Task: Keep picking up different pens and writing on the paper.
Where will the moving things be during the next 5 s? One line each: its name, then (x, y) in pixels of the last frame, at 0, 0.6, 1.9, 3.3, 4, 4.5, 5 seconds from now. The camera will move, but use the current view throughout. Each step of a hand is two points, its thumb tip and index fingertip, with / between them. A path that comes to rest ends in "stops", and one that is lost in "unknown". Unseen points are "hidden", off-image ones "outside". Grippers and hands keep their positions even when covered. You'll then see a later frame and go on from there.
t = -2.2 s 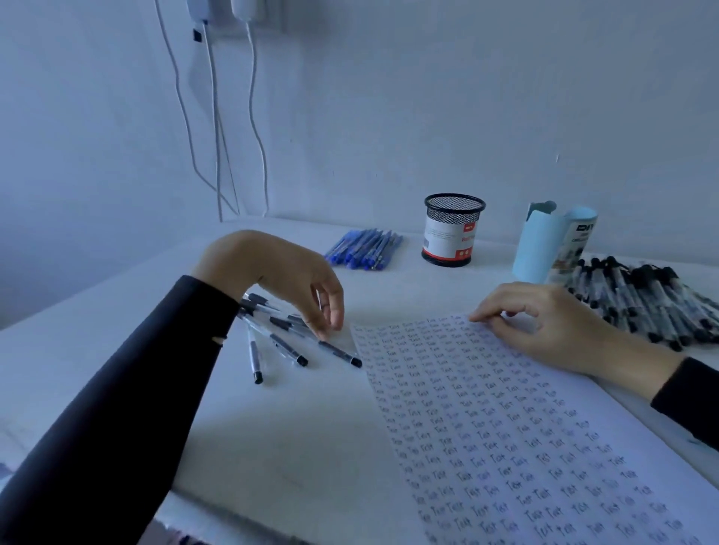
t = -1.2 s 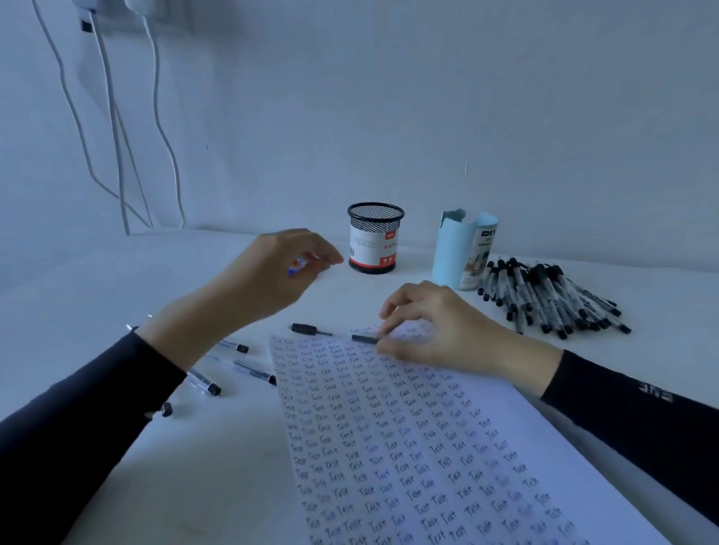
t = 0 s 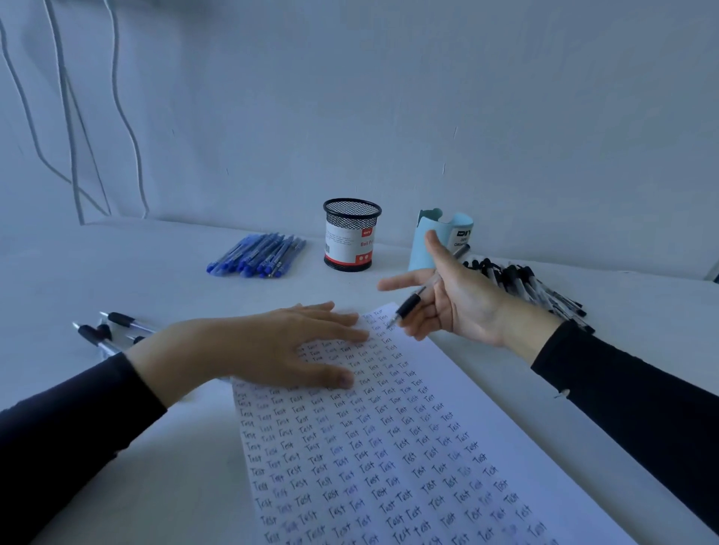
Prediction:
black retractable pen: (428, 287) (438, 281) (435, 278) (481, 221) hidden hidden hidden
black retractable pen: (137, 326) (137, 326) (137, 326) (137, 326) (137, 326) (137, 326) (163, 320)
left hand: (354, 381)/(377, 333) (356, 378)/(381, 342) (357, 378)/(381, 342) (355, 381)/(383, 343) (355, 378)/(384, 341) (275, 339)/(273, 331) (221, 325)/(230, 320)
right hand: (427, 232)/(378, 293) (378, 296)/(400, 321) (388, 302)/(410, 325) (479, 197)/(474, 204) (517, 253)/(492, 271) (395, 321)/(385, 331) (400, 318)/(391, 326)

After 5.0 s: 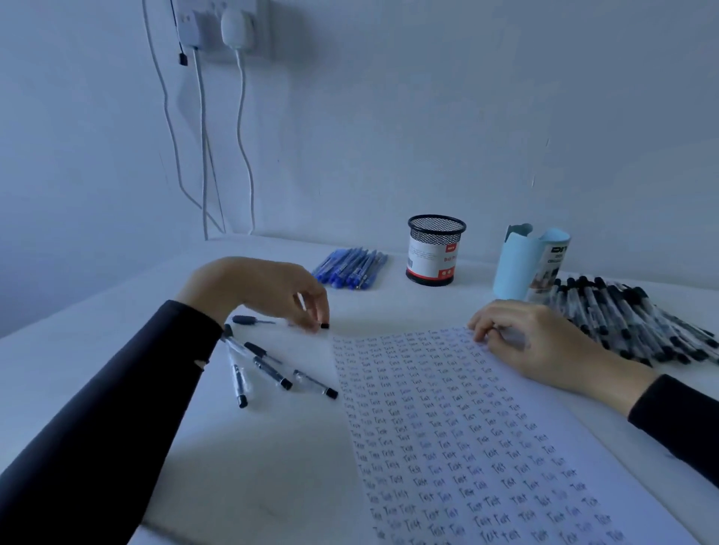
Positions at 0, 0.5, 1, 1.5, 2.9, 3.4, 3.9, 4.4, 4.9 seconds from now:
black retractable pen: (281, 323) (410, 341) (523, 277) (581, 281) (550, 304) (551, 303) (553, 302) (573, 293) (597, 256)
left hand: (321, 330)/(328, 326) (416, 310)/(435, 309) (434, 323)/(447, 322) (454, 385)/(469, 354) (455, 387)/(477, 361) stops
right hand: (488, 335)/(478, 342) (454, 328)/(443, 327) (540, 235)/(526, 239) (559, 208)/(529, 236) (491, 328)/(518, 351) (493, 331)/(519, 352) (497, 330)/(523, 349) (512, 298)/(526, 331) (597, 233)/(568, 225)

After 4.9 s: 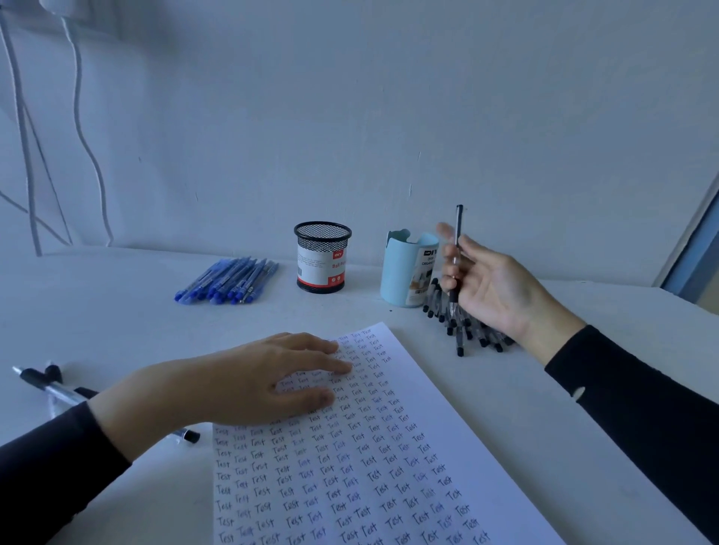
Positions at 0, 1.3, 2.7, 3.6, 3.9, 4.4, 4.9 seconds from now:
black retractable pen: (183, 434) (183, 434) (414, 290) (418, 307) (442, 330) (430, 318) (432, 318)
left hand: (334, 400)/(361, 368) (161, 443)/(198, 410) (322, 353)/(333, 343) (336, 410)/(356, 368) stops
right hand: (455, 238)/(433, 231) (381, 353)/(366, 357) (423, 244)/(412, 248) (399, 274)/(369, 310) (378, 339)/(392, 348) (381, 339)/(404, 360) (382, 339)/(404, 362)

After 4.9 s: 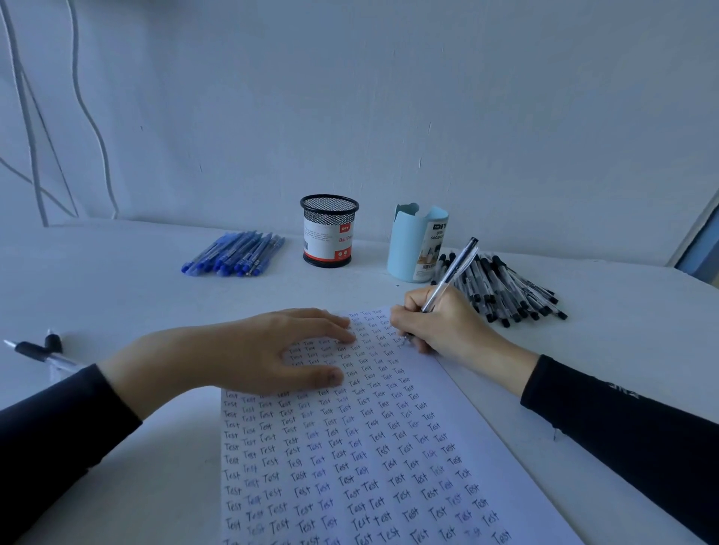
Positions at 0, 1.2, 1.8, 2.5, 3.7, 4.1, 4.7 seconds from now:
black retractable pen: (443, 285) (459, 279) (517, 214) hidden hidden hidden hidden
black retractable pen: (53, 358) (53, 358) (53, 358) (53, 358) (319, 328) (296, 333) (479, 270)
left hand: (343, 378)/(364, 339) (344, 378)/(365, 339) (345, 379)/(365, 339) (344, 376)/(365, 338) (340, 344)/(352, 327) (305, 298)/(316, 284) (363, 380)/(384, 344)
right hand: (389, 311)/(411, 334) (403, 284)/(416, 319) (505, 204)/(486, 193) (459, 280)/(428, 282) (388, 333)/(373, 335) (340, 344)/(336, 317) (485, 200)/(437, 243)

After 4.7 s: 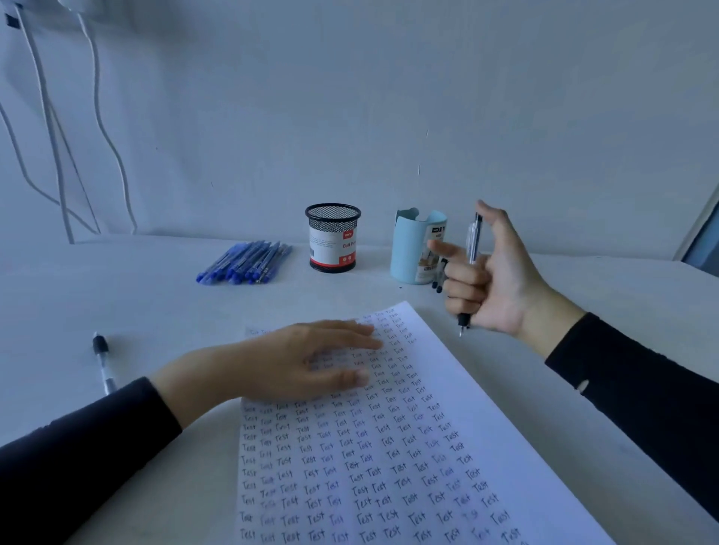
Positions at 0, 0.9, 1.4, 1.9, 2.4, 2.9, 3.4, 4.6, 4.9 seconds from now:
black retractable pen: (471, 270) (462, 295) (458, 295) (459, 295) (461, 293) (471, 274) (465, 252) hidden hidden
left hand: (366, 376)/(386, 342) (364, 386)/(386, 343) (366, 386)/(386, 342) (365, 386)/(386, 342) (365, 386)/(387, 343) (364, 386)/(386, 343) (365, 387)/(388, 344) (234, 328)/(258, 314) (85, 391)/(129, 381)
right hand: (476, 203)/(433, 246) (403, 315)/(430, 335) (405, 322)/(430, 337) (408, 324)/(435, 336) (413, 323)/(435, 338) (416, 287)/(424, 309) (463, 237)/(446, 227) (399, 340)/(379, 340) (397, 342)/(376, 344)

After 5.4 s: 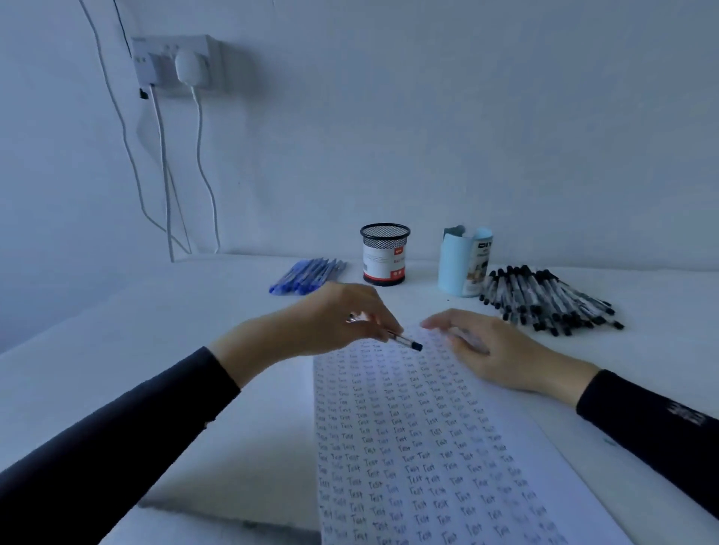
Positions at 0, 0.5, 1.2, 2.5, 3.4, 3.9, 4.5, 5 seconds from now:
black retractable pen: (384, 331) (399, 335) (533, 306) (486, 306) (490, 303) (492, 301) (487, 288) (544, 271)
left hand: (387, 338)/(402, 330) (381, 309)/(397, 303) (422, 380)/(442, 349) (421, 375)/(430, 340) stops
right hand: (448, 341)/(421, 331) (432, 342)/(433, 336) (521, 243)/(493, 254) (440, 330)/(463, 348) (449, 330)/(473, 348) (451, 330)/(474, 349) (477, 274)/(461, 271) (543, 279)/(526, 271)

